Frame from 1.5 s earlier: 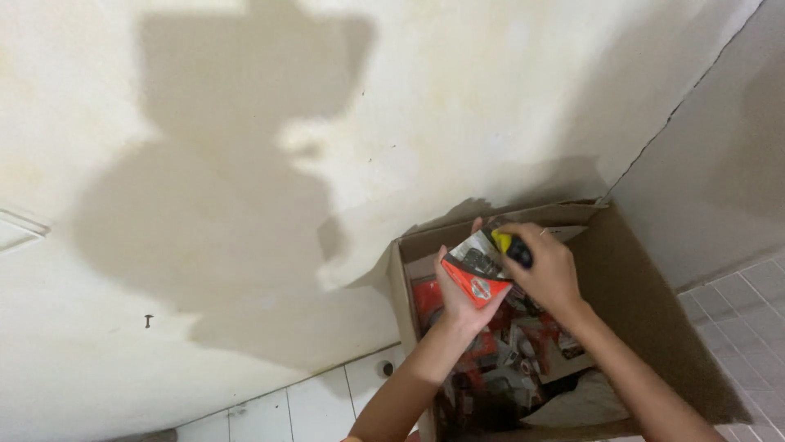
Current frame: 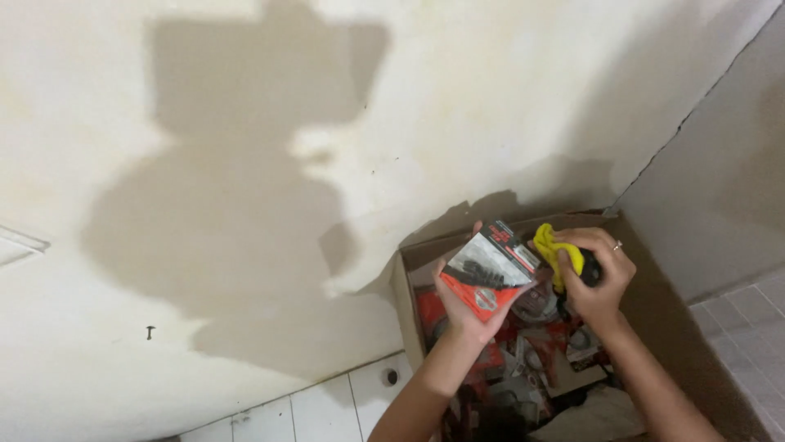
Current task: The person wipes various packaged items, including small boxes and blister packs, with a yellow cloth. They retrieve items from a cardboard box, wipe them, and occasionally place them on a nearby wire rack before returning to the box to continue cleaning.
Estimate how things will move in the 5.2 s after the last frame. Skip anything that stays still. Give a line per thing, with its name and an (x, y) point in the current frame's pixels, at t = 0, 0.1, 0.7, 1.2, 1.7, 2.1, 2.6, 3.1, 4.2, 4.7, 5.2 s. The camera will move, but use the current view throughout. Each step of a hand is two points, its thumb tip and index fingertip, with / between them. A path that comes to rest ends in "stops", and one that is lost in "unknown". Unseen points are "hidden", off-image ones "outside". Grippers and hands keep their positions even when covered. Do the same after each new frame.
red and black blister pack: (488, 270) (483, 265) (483, 284) (490, 292) (482, 281) (500, 290) (487, 284) (476, 276) (450, 243) (453, 250) (472, 264)
yellow and black cloth: (563, 258) (566, 254) (507, 280) (525, 271) (521, 293) (539, 262) (526, 264) (510, 258) (491, 255) (474, 249) (506, 257)
left hand: (428, 247)/(485, 233) (433, 253)/(482, 236) (453, 254)/(498, 250) (464, 265)/(503, 263) (442, 245)/(489, 246) (467, 266)/(507, 246) (455, 263)/(491, 243) (444, 260)/(478, 236) (419, 242)/(444, 228) (436, 238)/(454, 211) (444, 250)/(467, 234)
right hand: (557, 246)/(562, 244) (561, 241)/(565, 240) (497, 289)/(505, 264) (510, 270)/(515, 249) (505, 279)/(511, 266) (533, 257)/(539, 240) (517, 256)/(520, 243) (505, 256)/(508, 228) (488, 253)/(485, 224) (470, 254)/(462, 228) (498, 252)/(493, 227)

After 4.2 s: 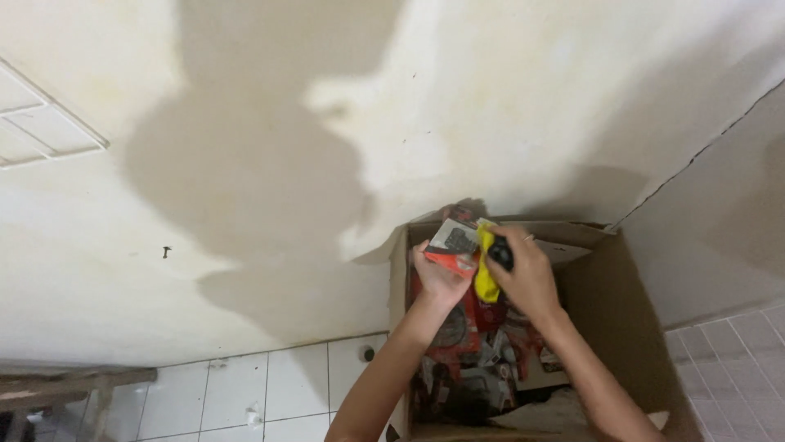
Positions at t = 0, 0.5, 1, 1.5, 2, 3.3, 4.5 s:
red and black blister pack: (455, 242) (455, 249) (472, 265) (475, 269) (468, 279) (482, 289) (484, 305)
yellow and black cloth: (492, 262) (476, 252) (505, 267) (506, 286) (484, 262) (490, 263) (496, 279)
left hand: (425, 233)/(452, 226) (443, 233)/(466, 212) (448, 246)/(474, 236) (449, 250)/(484, 245) (455, 245)/(482, 247) (476, 254)/(489, 259) (475, 257)/(493, 269)
right hand: (490, 259)/(493, 230) (472, 256)/(471, 229) (499, 260)/(499, 235) (495, 277)/(504, 257) (486, 285)/(483, 249) (488, 276)/(484, 256) (498, 298)/(489, 269)

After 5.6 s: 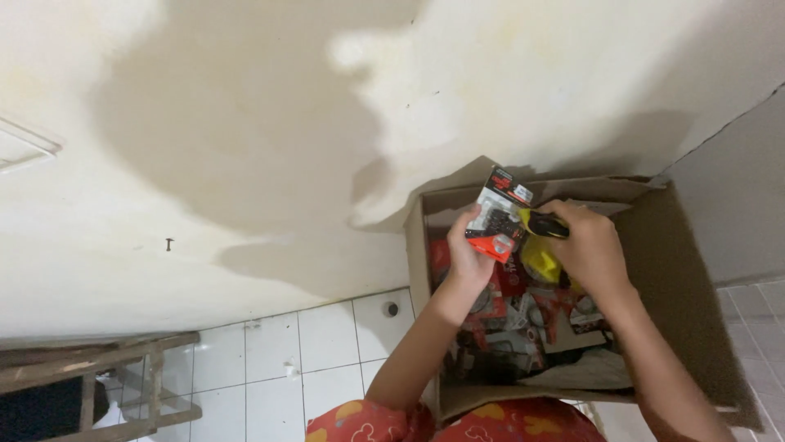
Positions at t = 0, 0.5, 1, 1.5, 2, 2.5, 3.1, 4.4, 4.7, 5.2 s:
red and black blister pack: (498, 217) (501, 225) (503, 218) (515, 239) (514, 243) (501, 227) (511, 226) (506, 229) stops
yellow and black cloth: (542, 243) (545, 258) (544, 265) (560, 234) (547, 223) (536, 197) (554, 202) (537, 213) (536, 216) (543, 213)
left hand: (479, 206)/(486, 197) (482, 215)/(491, 204) (480, 213)/(491, 205) (503, 222)/(512, 220) (507, 223)/(516, 224) (485, 211)/(497, 209) (499, 214)/(512, 209) (491, 215)/(499, 212) (483, 211)/(495, 207) (483, 213)/(497, 209)
right hand: (549, 238)/(539, 208) (538, 245)/(548, 202) (541, 238)/(531, 219) (547, 211)/(540, 195) (544, 231)/(540, 208) (520, 216)/(521, 199) (532, 213)/(529, 198) (527, 218)/(521, 205) (533, 222)/(525, 209) (539, 212)/(533, 198)

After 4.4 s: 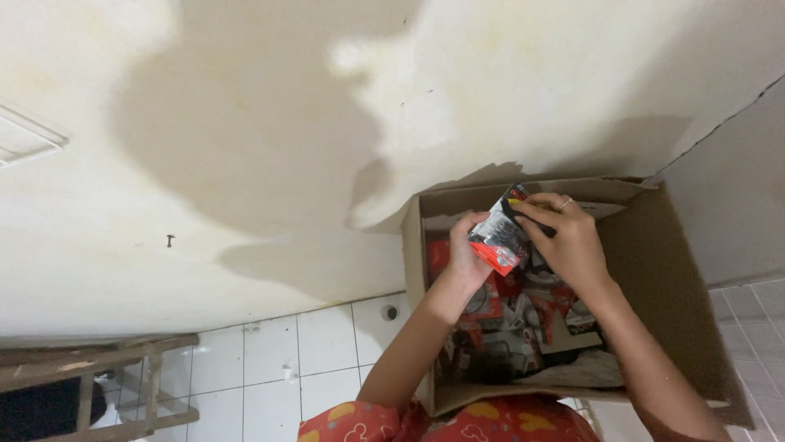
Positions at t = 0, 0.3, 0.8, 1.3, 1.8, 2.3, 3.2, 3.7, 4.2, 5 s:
red and black blister pack: (500, 232) (496, 228) (498, 228) (497, 230) (498, 230) (497, 230) (515, 242) (495, 236) (487, 229) (479, 242)
yellow and black cloth: (530, 215) (529, 218) (536, 216) (535, 217) (534, 218) (532, 217) (557, 245) (541, 275) (509, 297) (513, 292)
left hand: (485, 218)/(494, 214) (477, 214)/(489, 210) (478, 216)/(491, 212) (479, 217)/(492, 212) (478, 217)/(492, 213) (478, 217)/(490, 212) (486, 252)/(507, 210) (469, 217)/(484, 196) (466, 235)/(473, 185) (453, 218)/(464, 208)
right hand: (521, 221)/(514, 208) (527, 224)/(518, 212) (533, 214)/(526, 201) (533, 215)/(525, 203) (531, 217)/(525, 204) (529, 219)/(523, 206) (542, 231)/(532, 215) (531, 249)/(526, 229) (505, 290)/(503, 270) (507, 265)/(501, 244)

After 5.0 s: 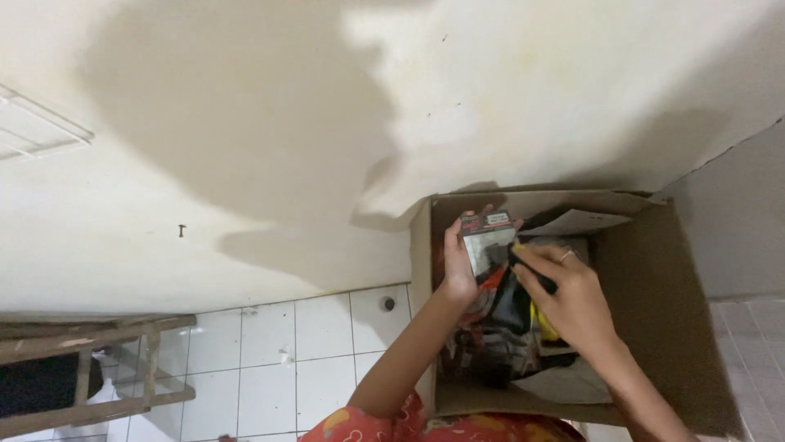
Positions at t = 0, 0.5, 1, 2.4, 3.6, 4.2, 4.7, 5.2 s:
red and black blister pack: (489, 247) (483, 236) (479, 225) (498, 256) (497, 249) (501, 256) (498, 270) (502, 255)
yellow and black cloth: (522, 301) (491, 309) (505, 254) (526, 336) (531, 261) (524, 238) (557, 256) (540, 245)
left hand: (465, 220)/(476, 211) (443, 208)/(482, 197) (449, 211)/(480, 201) (468, 223)/(505, 211) (465, 203)/(511, 203) (476, 208)/(511, 219) (484, 204)/(515, 209) (468, 210)/(514, 205)
right hand: (518, 273)/(513, 251) (486, 305)/(479, 286) (472, 267)/(469, 249) (527, 316)/(535, 282) (520, 247)/(515, 229) (516, 242)/(517, 222) (492, 250)/(496, 231) (520, 244)/(519, 229)

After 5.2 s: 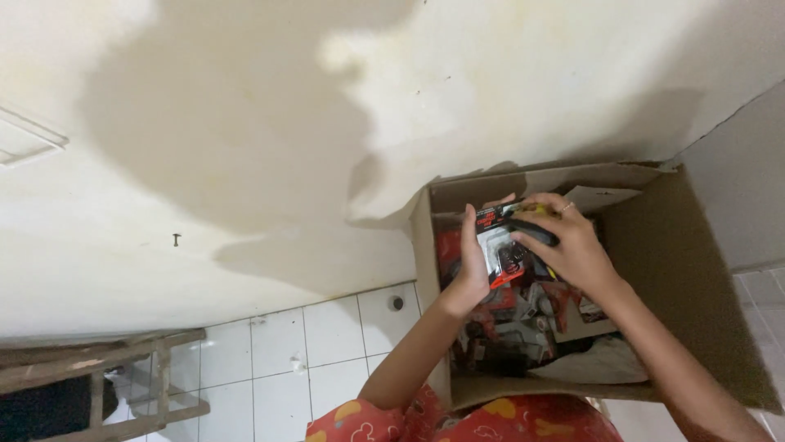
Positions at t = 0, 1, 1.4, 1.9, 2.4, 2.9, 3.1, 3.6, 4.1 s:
red and black blister pack: (500, 246) (501, 238) (502, 243) (499, 225) (493, 238) (490, 231) (499, 236) (491, 223) (496, 230)
yellow and black cloth: (537, 233) (531, 280) (535, 269) (501, 261) (549, 219) (548, 245) (549, 235) (528, 249) (529, 280)
left hand: (462, 204)/(508, 194) (469, 214)/(513, 198) (472, 204)/(500, 190) (460, 208)/(502, 188) (461, 201)/(493, 187) (442, 208)/(487, 182) (458, 199)/(489, 189) (452, 208)/(492, 187) (440, 210)/(477, 187)
right hand: (517, 234)/(515, 218) (527, 257)/(520, 241) (530, 250)/(526, 233) (490, 273)/(481, 250) (519, 237)/(508, 211) (532, 259)/(528, 235) (533, 246)/(528, 225) (498, 260)/(486, 236) (516, 293)/(501, 279)

